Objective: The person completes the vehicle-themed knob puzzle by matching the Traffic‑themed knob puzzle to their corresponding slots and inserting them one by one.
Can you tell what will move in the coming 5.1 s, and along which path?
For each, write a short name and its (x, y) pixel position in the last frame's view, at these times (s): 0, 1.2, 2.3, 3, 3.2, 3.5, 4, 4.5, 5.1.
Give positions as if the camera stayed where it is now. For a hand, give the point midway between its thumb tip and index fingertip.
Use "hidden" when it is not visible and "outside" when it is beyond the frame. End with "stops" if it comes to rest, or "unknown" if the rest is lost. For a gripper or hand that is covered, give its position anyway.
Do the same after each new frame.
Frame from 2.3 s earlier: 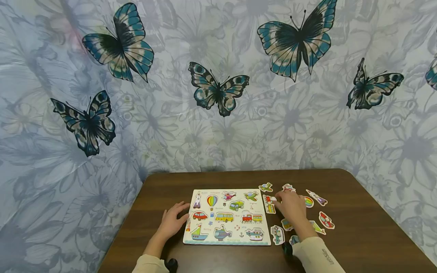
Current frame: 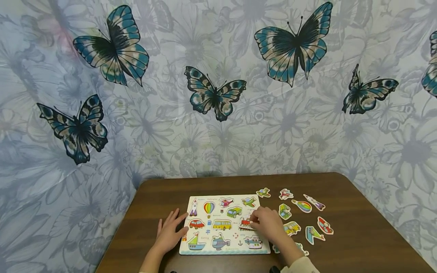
green truck puzzle piece: (285, 212) (285, 212) (285, 212) (285, 212) (285, 212) (284, 212) (284, 212) (280, 209) (263, 206)
right hand: (252, 227) (250, 228) (250, 226) (279, 212) (284, 212) (285, 212) (286, 214) (281, 211) (265, 206)

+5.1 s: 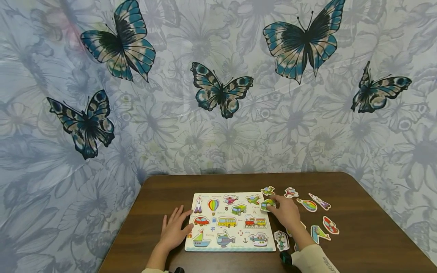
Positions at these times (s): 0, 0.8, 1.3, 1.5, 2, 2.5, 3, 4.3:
green truck puzzle piece: (268, 205) (247, 206) (240, 208) stops
right hand: (270, 204) (247, 205) (240, 208) (240, 208) (239, 211) (239, 211) (241, 207) (270, 192)

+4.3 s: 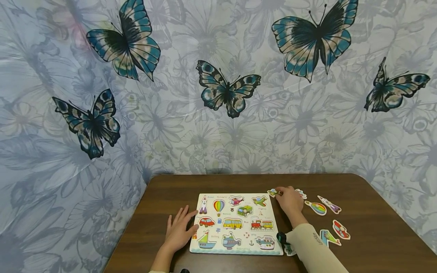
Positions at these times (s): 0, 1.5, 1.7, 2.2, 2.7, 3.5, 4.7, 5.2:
green and yellow airplane puzzle piece: (274, 193) (272, 194) (268, 195) (261, 200) stops
right hand: (277, 193) (274, 195) (270, 197) (263, 201) (259, 201) (259, 202) (293, 196) (301, 195)

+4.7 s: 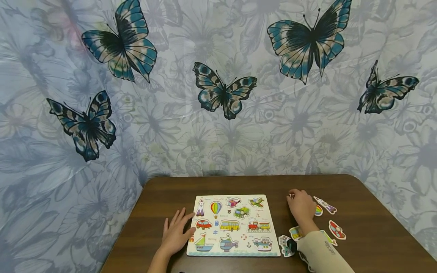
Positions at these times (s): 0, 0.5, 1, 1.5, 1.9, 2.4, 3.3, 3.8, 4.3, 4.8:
pink helicopter puzzle piece: (292, 196) (293, 195) (293, 195) (292, 195) (289, 192) (284, 193) (264, 190) (253, 193) (242, 199) (235, 201)
right hand: (290, 197) (297, 196) (297, 197) (295, 197) (292, 195) (287, 195) (266, 189) (252, 194) (241, 200) (234, 201)

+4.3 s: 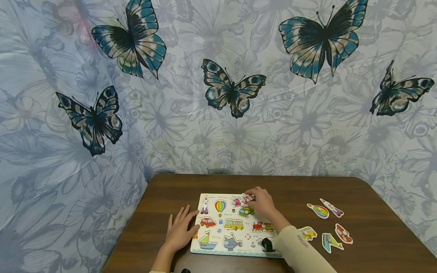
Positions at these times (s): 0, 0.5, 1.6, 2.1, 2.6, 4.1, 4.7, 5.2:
pink helicopter puzzle piece: (247, 199) (239, 200) stops
right hand: (246, 200) (239, 200) (236, 200) (235, 200) (237, 201) (300, 198) (323, 208) (322, 211)

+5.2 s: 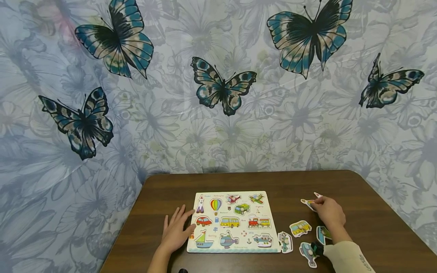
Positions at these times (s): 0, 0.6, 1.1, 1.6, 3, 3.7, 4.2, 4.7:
rainbow hot-air balloon puzzle piece: (311, 204) (310, 203) (307, 201) (292, 195) (240, 199) (227, 200) (218, 203) (216, 203)
right hand: (316, 204) (315, 204) (310, 202) (294, 197) (239, 198) (225, 199) (218, 202) (215, 204)

